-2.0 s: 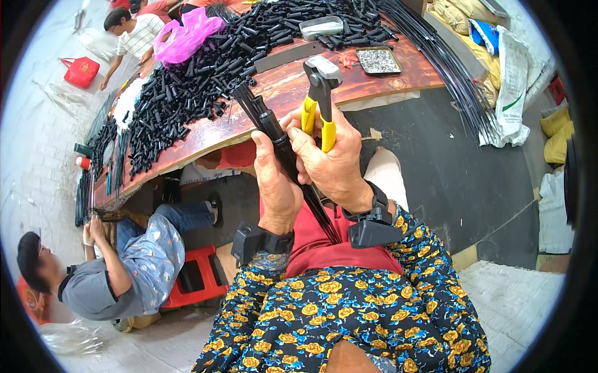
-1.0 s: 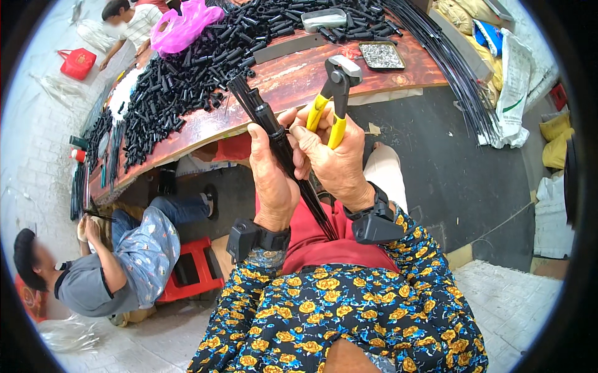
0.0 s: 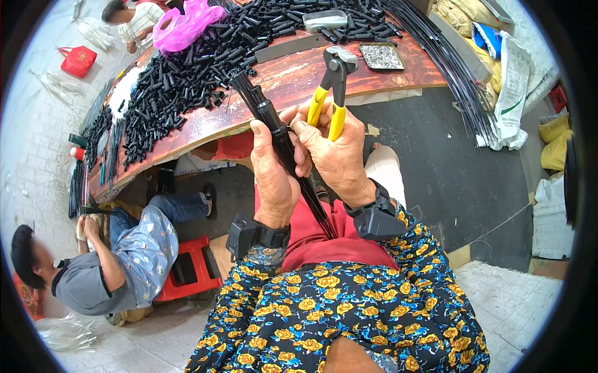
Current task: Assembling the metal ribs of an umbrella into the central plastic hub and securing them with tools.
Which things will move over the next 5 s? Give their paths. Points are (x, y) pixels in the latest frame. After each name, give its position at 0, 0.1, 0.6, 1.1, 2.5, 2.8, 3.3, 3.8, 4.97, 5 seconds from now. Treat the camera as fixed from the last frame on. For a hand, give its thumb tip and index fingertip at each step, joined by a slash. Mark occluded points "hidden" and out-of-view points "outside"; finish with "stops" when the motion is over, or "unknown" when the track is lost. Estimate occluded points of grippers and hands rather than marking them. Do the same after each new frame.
yellow-handled pliers: (333, 91) (333, 93) (335, 96) (328, 100) (308, 138) (305, 139) (314, 138) (321, 133) (319, 82) (319, 82)
black umbrella rib bundle with fitted hubs: (283, 149) (283, 149) (285, 149) (284, 149) (270, 157) (267, 157) (272, 159) (273, 157) (253, 169) (252, 170)
left hand: (249, 125)/(296, 110) (250, 125)/(296, 111) (251, 123)/(296, 109) (244, 126)/(299, 106) (227, 137)/(293, 124) (224, 139)/(288, 122) (231, 137)/(299, 128) (235, 134)/(300, 123) (235, 134)/(255, 115) (236, 133)/(249, 118)
right hand: (298, 121)/(297, 116) (298, 121)/(297, 116) (298, 120)/(300, 114) (294, 128)/(294, 118) (344, 137)/(339, 118) (338, 137)/(337, 123) (358, 137)/(355, 122) (363, 127)/(359, 116) (308, 124)/(318, 119) (301, 148)/(314, 146)

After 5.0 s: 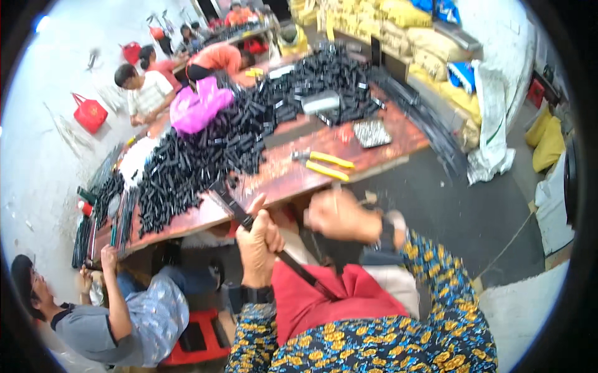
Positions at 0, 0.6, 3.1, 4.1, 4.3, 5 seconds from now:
black umbrella rib bundle with fitted hubs: (271, 242) (248, 240) hidden hidden hidden hidden
wire-threaded bundle of black umbrella ribs: hidden hidden (301, 207) (314, 196) (314, 192) (306, 201)
left hand: (257, 211)/(266, 197) (115, 210)/(126, 189) (254, 350)/(276, 322) (302, 155)/(301, 148) (298, 150)/(301, 149) (264, 137)/(268, 135)
right hand: (312, 220)/(323, 217) (326, 282)/(321, 268) (322, 254)/(336, 259) (301, 133)/(291, 120) (300, 129)/(296, 123) (276, 157)/(280, 149)

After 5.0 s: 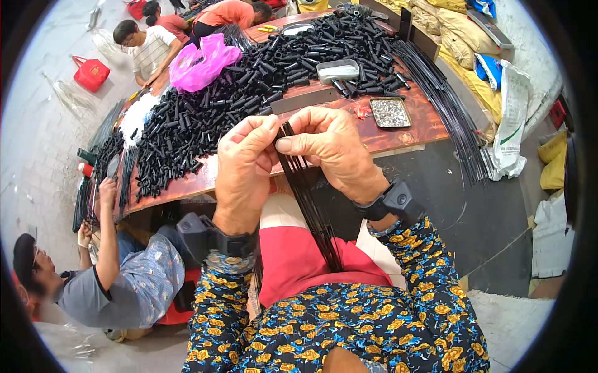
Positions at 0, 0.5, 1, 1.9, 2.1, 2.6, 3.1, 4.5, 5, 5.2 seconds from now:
yellow-handled pliers: (349, 144) (349, 144) (349, 144) (349, 144) (323, 136) (310, 139) (304, 119) (301, 127) (290, 133) (299, 115)
wire-threaded bundle of black umbrella ribs: (309, 198) (304, 199) (303, 197) (299, 200) (296, 203) (293, 211) (295, 214) (299, 224) (296, 222) (287, 220)
left hand: (269, 122)/(274, 120) (258, 130)/(262, 124) (251, 127)/(258, 125) (238, 131)/(272, 138) (233, 135)/(268, 140) (230, 145)/(267, 150) (236, 146)/(264, 128) (241, 139)/(285, 187) (234, 138)/(273, 183) (222, 140)/(265, 175)
right hand: (281, 146)/(286, 137) (279, 144)/(283, 136) (280, 125)/(273, 133) (301, 143)/(311, 139) (341, 161)/(342, 134) (331, 151)/(322, 138) (340, 108)/(322, 83) (301, 115)/(307, 99) (296, 127)/(297, 110) (306, 131)/(308, 116)

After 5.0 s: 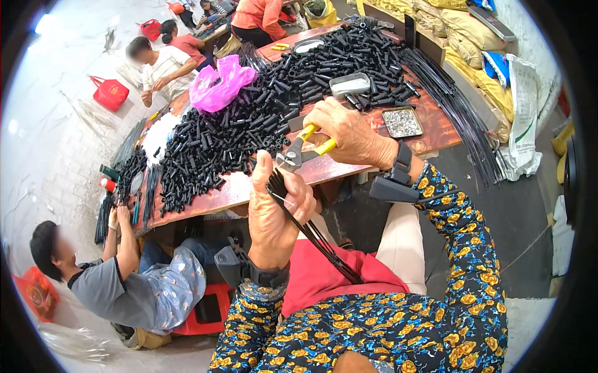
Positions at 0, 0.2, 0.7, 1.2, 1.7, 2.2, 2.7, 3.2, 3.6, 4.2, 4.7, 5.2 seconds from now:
yellow-handled pliers: (306, 147) (314, 130) (342, 138) (375, 148) stops
wire-threaded bundle of black umbrella ribs: (312, 229) (305, 228) (309, 216) (319, 213) (314, 217) (319, 213) (319, 203) (329, 189) (331, 185) (333, 205) (333, 217) (332, 214)
black plastic hub: hidden hidden hidden hidden hidden hidden hidden hidden hidden hidden (277, 126) (295, 130)
left hand: (254, 154)/(290, 194) (242, 156)/(283, 187) (249, 143)/(277, 158) (268, 145)/(279, 147) (261, 150)/(270, 149) (270, 153)/(275, 149) (272, 153)/(284, 139) (280, 162)/(274, 160) (283, 156)/(277, 153) (298, 161)/(291, 144) (263, 124)/(273, 116) (279, 125)/(284, 117)
right hand: (312, 142)/(311, 126) (321, 145)/(323, 130) (312, 149)/(320, 140) (292, 160)/(294, 151) (285, 160)/(287, 158) (285, 164)/(292, 170) (293, 149)/(286, 151) (315, 130)/(309, 132) (317, 132)/(311, 133) (313, 154)/(305, 156) (304, 167)/(300, 170) (302, 158)/(320, 169)

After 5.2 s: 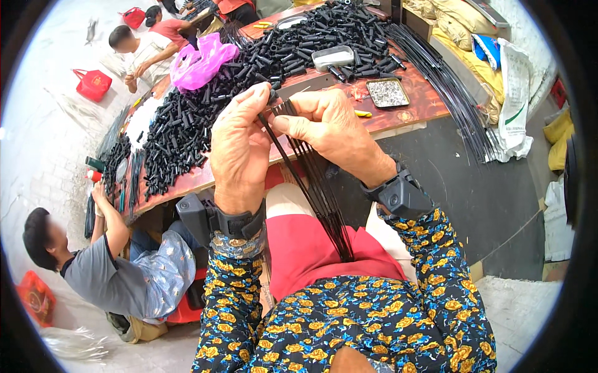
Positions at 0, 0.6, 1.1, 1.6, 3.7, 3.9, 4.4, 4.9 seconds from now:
black plastic hub: (271, 95) (267, 96) (262, 101) (261, 110) (283, 98) (291, 98) (294, 100) (296, 105)
left hand: (254, 91)/(260, 83) (251, 92)/(258, 88) (248, 99)/(255, 96) (254, 118)/(258, 102) (269, 114)/(275, 108) (282, 112)/(287, 108) (286, 112)/(290, 110) (299, 113)/(308, 97)
right hand: (279, 123)/(299, 135) (276, 121)/(301, 130) (270, 129)/(289, 135) (266, 132)/(290, 136) (287, 115)/(287, 123) (296, 112)/(299, 126) (298, 112)/(300, 125) (307, 117)/(306, 141)

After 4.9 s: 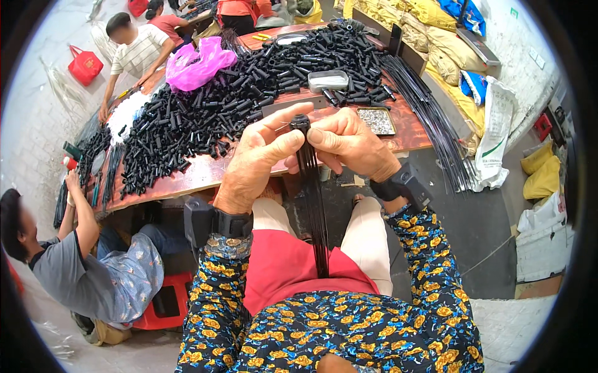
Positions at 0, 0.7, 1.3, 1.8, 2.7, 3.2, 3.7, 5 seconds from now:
yellow-handled pliers: (323, 140) (323, 140) (323, 140) (323, 140) (323, 140) (317, 144) (298, 194) (299, 206)
wire-threaded bundle of black umbrella ribs: (313, 200) (296, 175) (305, 234) (311, 240) (306, 236) (292, 229) (287, 221) (290, 236)
black plastic hub: (300, 123) (274, 128) (280, 200) (287, 200) (292, 220) (255, 214) (258, 193) (262, 220)
left hand: (303, 131)/(311, 116) (297, 137)/(285, 121) (262, 205)/(294, 208) (268, 198)/(294, 209) (281, 217)/(297, 185) (238, 213)/(270, 222) (234, 182)/(272, 169) (282, 230)/(284, 190)
right hand: (311, 136)/(304, 159) (283, 178)/(285, 174) (311, 217)/(299, 175) (303, 201)/(313, 211) (303, 201)/(313, 217) (314, 149)/(327, 140) (318, 204)/(302, 181) (337, 206)/(317, 183)

